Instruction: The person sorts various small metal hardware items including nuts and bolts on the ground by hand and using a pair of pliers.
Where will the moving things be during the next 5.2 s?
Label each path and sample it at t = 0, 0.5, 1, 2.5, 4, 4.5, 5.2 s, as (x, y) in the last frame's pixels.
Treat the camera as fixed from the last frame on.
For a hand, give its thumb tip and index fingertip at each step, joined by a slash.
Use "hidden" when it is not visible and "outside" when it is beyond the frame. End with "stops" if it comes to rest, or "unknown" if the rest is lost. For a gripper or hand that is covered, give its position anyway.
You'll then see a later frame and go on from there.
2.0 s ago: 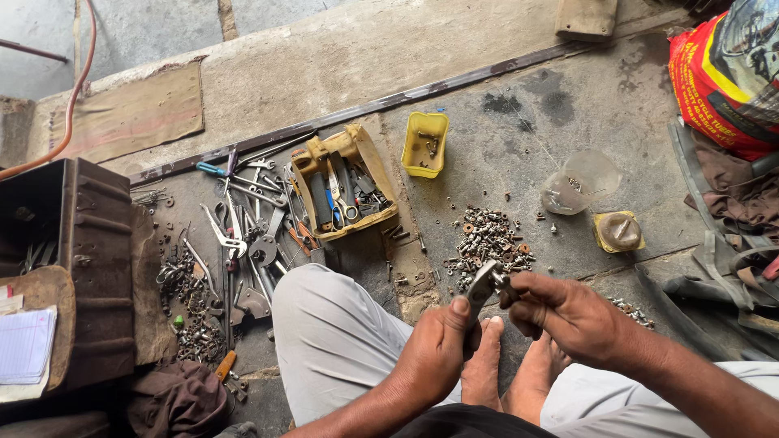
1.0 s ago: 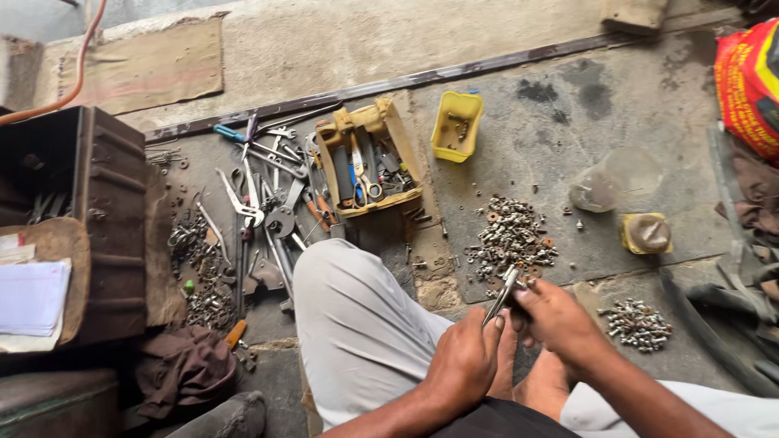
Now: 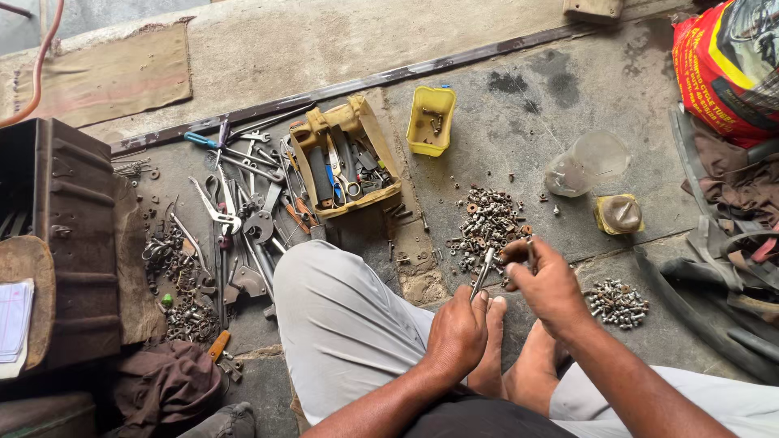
steel pliers: (482, 274) (483, 272) (476, 275) (473, 279) (491, 302) (485, 292) (451, 301)
small thin spanner: (531, 254) (535, 251) (519, 260) (517, 266) (525, 300) hidden hidden
small bolt with nut: (497, 259) (497, 258) (489, 260) (486, 265) (502, 281) (500, 275) (761, 168)
left hand: (485, 295)/(475, 304) (485, 294)/(473, 302) (479, 295)/(471, 307) (476, 300)/(468, 309) (488, 322)/(480, 322) (485, 311)/(483, 313) (492, 294)/(491, 297)
right hand: (509, 262)/(505, 257) (511, 256)/(503, 255) (494, 266)/(494, 259) (494, 270)/(492, 264) (526, 306)/(533, 288) (505, 277)/(504, 274) (776, 174)/outside

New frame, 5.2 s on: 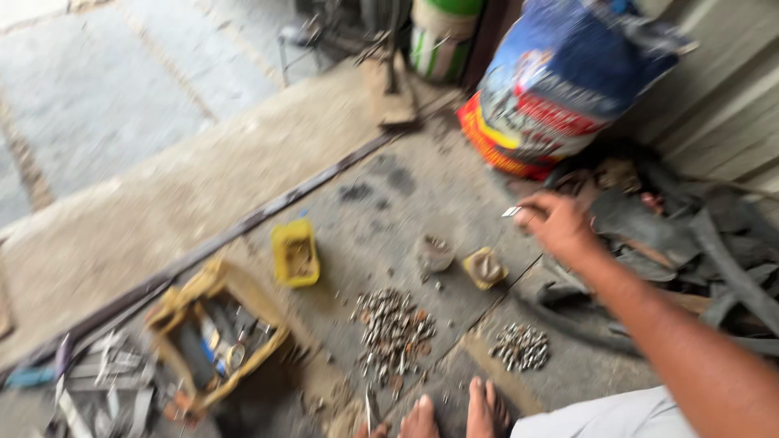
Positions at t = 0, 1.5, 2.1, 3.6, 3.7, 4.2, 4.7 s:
left hand: (403, 384)/(404, 386) (271, 437)/(271, 431) (282, 386)/(287, 387) (310, 377)/(308, 365) (312, 382)/(316, 377) (321, 369)/(322, 368) (369, 384)/(367, 376)
right hand: (520, 214)/(520, 207) (442, 379)/(427, 374) (447, 390)/(441, 383) (438, 390)/(436, 377) (437, 384)/(438, 372) (445, 389)/(445, 381) (442, 390)/(440, 382)

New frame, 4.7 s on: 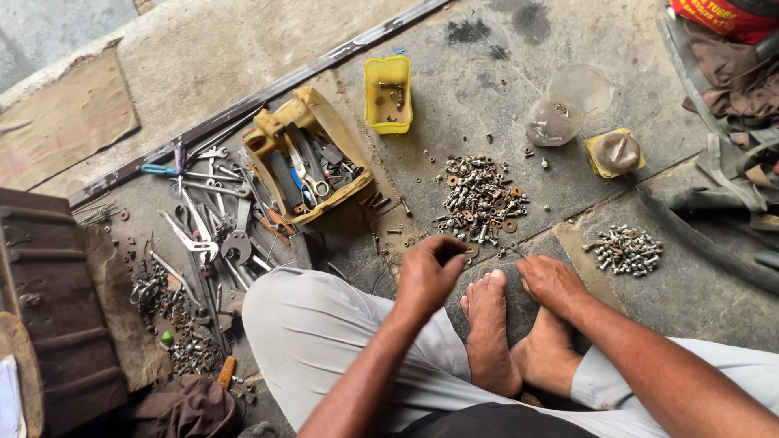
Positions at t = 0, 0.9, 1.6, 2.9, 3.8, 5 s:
left hand: (463, 257)/(462, 249) (463, 250)/(462, 243) (471, 246)/(469, 244) (472, 252)/(471, 248) (330, 199)/(329, 200) (334, 200)/(339, 192)
right hand: (525, 279)/(526, 271) (481, 248)/(481, 236) (483, 240)/(485, 249) (480, 238)/(469, 226) (400, 233)/(398, 223) (382, 248)/(378, 246)

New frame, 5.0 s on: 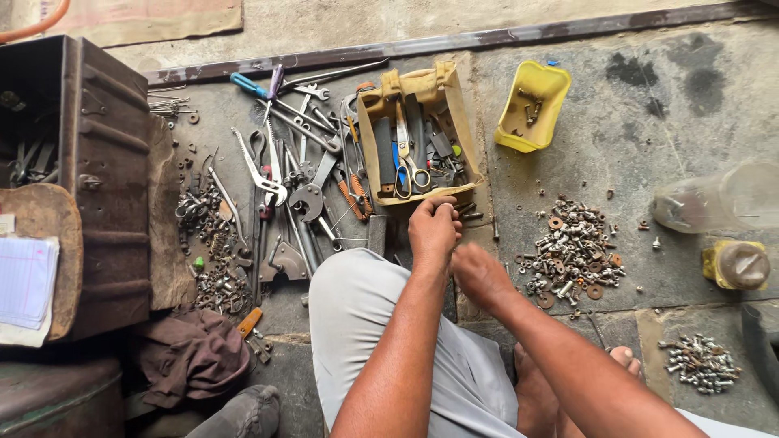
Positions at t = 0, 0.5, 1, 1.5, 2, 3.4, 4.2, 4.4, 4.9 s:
handful of dark bolts: hidden hidden hidden (456, 220) (451, 222) (442, 208) (446, 222) (451, 227) (475, 239)
silver bolt with nut: hidden hidden hidden hidden hidden hidden (546, 263) (595, 274) (644, 303)
left hand: (448, 208)/(455, 202) (419, 194)/(430, 191) (429, 199)/(437, 191) (441, 191)/(463, 197) (445, 198)/(456, 198) (433, 192)/(444, 184) (443, 202)/(455, 195) (451, 209)/(464, 204) (475, 223)/(490, 220)
right hand: (463, 270)/(459, 267) (473, 223)/(469, 215) (456, 255)/(455, 243) (485, 204)/(488, 196) (485, 270)/(493, 263) (503, 267)/(505, 250) (549, 262)/(546, 255) (605, 275)/(598, 266) (659, 307)/(647, 295)

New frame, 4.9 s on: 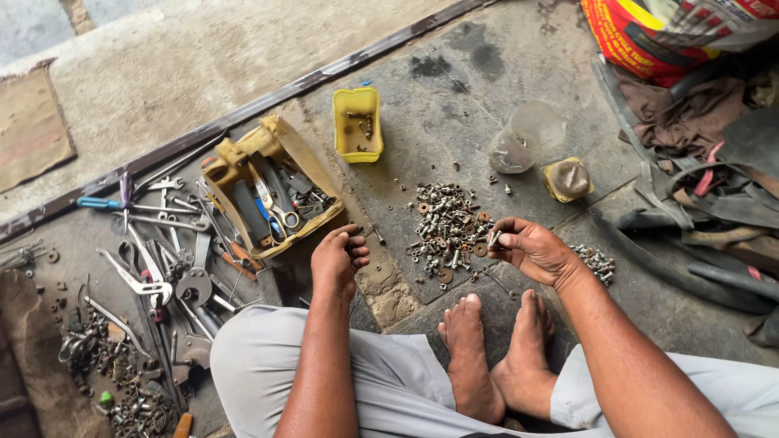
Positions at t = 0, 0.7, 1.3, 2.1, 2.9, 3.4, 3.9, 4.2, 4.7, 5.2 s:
handful of dark bolts: (351, 248) (359, 250) (395, 261) (327, 244) (335, 236) (318, 235) (238, 248) (252, 243) (261, 236) (267, 234)
silver bolt with nut: (494, 238) (490, 232) (451, 240) hidden hidden hidden hidden hidden hidden hidden
left hand: (343, 235)/(356, 227) (355, 236)/(369, 231) (391, 236)/(412, 245) (312, 231)/(327, 224) (319, 225)/(333, 218) (298, 223)/(314, 214) (216, 240)/(229, 228) (225, 236)/(238, 226) (238, 226)/(252, 217) (243, 225)/(260, 216)
right hand: (503, 237)/(494, 231) (507, 228)/(497, 226) (464, 234)/(454, 230) (487, 272)/(488, 258) (469, 256)/(477, 246) (437, 266)/(442, 257) (409, 269)/(409, 263) (339, 296)/(326, 290) (388, 245)/(386, 244) (350, 237)/(338, 226)

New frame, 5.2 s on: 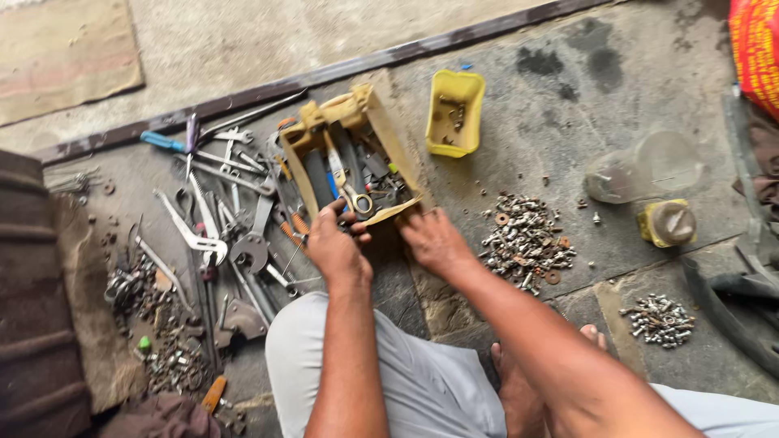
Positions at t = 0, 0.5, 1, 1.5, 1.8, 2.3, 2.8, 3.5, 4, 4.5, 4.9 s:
handful of dark bolts: (346, 224) (348, 226) (354, 222) (365, 228) (363, 235) hidden hidden hidden hidden hidden hidden
small rusty bolt with washer: hidden hidden hidden hidden hidden hidden hidden (522, 218) (502, 220) (500, 222) (510, 219)
left hand: (323, 209)/(341, 202) (329, 211)/(346, 205) (335, 212)/(352, 206) (350, 212)/(366, 207) (353, 215)/(371, 213) (401, 235)/(410, 234) (433, 255)/(437, 254) (445, 242)/(452, 249) (443, 239)/(452, 245) stops
right hand: (419, 240)/(408, 225) (479, 246)/(469, 235) (476, 270)/(468, 260) (433, 253)/(423, 243) (488, 248)/(480, 240) (573, 239)/(581, 207) (551, 237)/(553, 228) (528, 217)/(526, 212) (519, 222)/(508, 212) (515, 230)/(514, 218) (524, 227)/(523, 212)

